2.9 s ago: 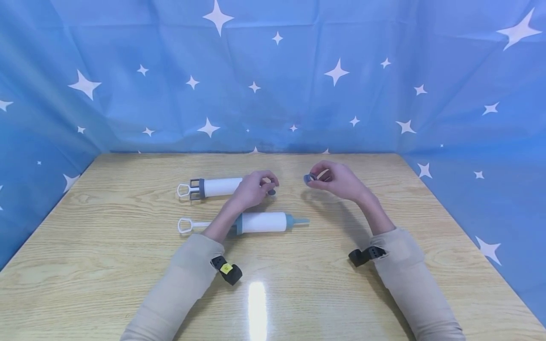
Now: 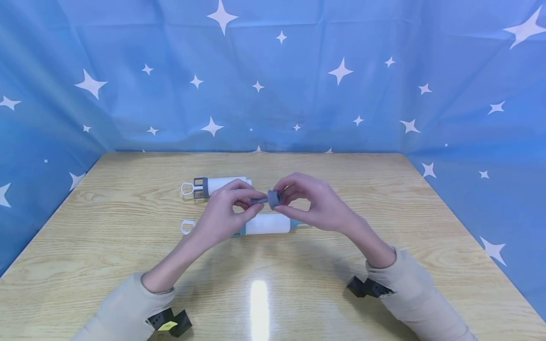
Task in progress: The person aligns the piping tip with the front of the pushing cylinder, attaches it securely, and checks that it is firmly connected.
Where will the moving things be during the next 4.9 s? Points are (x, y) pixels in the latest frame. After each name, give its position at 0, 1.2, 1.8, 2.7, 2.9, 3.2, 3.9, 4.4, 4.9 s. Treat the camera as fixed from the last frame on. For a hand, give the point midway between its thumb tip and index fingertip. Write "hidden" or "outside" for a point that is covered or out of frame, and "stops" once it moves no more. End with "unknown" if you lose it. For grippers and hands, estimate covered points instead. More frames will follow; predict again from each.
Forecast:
narrow gray piping tip: (258, 201) (272, 202) (278, 202) (283, 208) (284, 208) (284, 206) (291, 198) stops
gray screw-on coupler ring: (273, 199) (269, 201) (268, 205) (266, 209) (267, 209) (267, 207) (274, 198) stops
left hand: (270, 205) (272, 206) (270, 204) (270, 207) (270, 207) (270, 207) (258, 193) (240, 186) (226, 183)
right hand: (283, 203) (280, 205) (278, 209) (277, 213) (276, 213) (277, 212) (283, 202) stops

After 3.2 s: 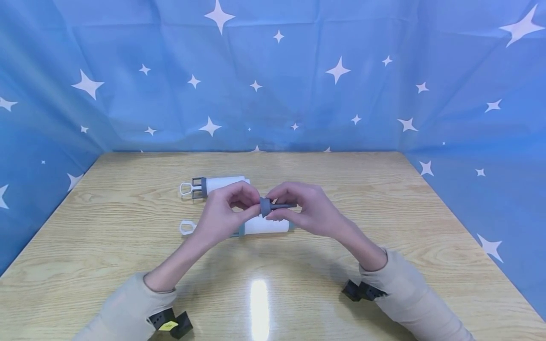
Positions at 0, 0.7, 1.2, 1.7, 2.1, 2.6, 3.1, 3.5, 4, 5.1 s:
narrow gray piping tip: (282, 206) (289, 197) (291, 196) (292, 195) (293, 195) (292, 195) (295, 193) (301, 188) (312, 179) (306, 186)
gray screw-on coupler ring: (265, 207) (272, 198) (273, 197) (275, 195) (275, 195) (275, 196) (278, 193) (285, 187) (295, 178) (289, 186)
white piping cylinder with gray end cap: (218, 186) (218, 186) (218, 186) (221, 186) (220, 187) (217, 191) (211, 188) (216, 181) (231, 181) (249, 188)
left hand: (268, 206) (256, 192) (238, 185) (224, 183) (219, 188) (216, 193) (210, 191) (215, 185) (230, 186) (246, 192)
right hand: (275, 212) (281, 201) (283, 199) (283, 198) (284, 198) (284, 199) (286, 196) (293, 189) (304, 180) (298, 188)

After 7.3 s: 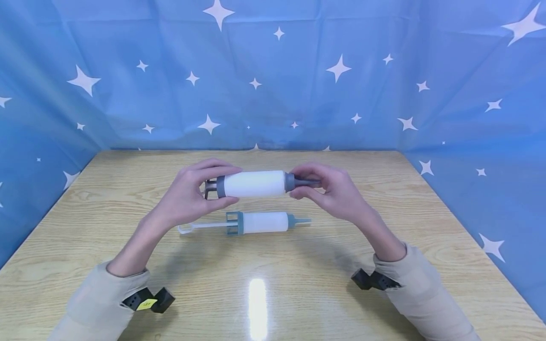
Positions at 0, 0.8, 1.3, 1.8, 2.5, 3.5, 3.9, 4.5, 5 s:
narrow gray piping tip: (308, 183) (308, 182) (309, 182) (310, 181) (311, 180) (315, 178) (315, 175) (316, 171) (306, 174)
gray screw-on coupler ring: (289, 182) (290, 183) (290, 182) (291, 181) (292, 180) (298, 179) (299, 176) (301, 172) (292, 174)
white piping cylinder with gray end cap: (249, 184) (250, 184) (249, 184) (250, 184) (251, 184) (257, 184) (257, 181) (262, 174) (258, 177)
right hand: (299, 186) (301, 186) (301, 186) (300, 182) (298, 182) (303, 180) (305, 178) (307, 173) (297, 176)

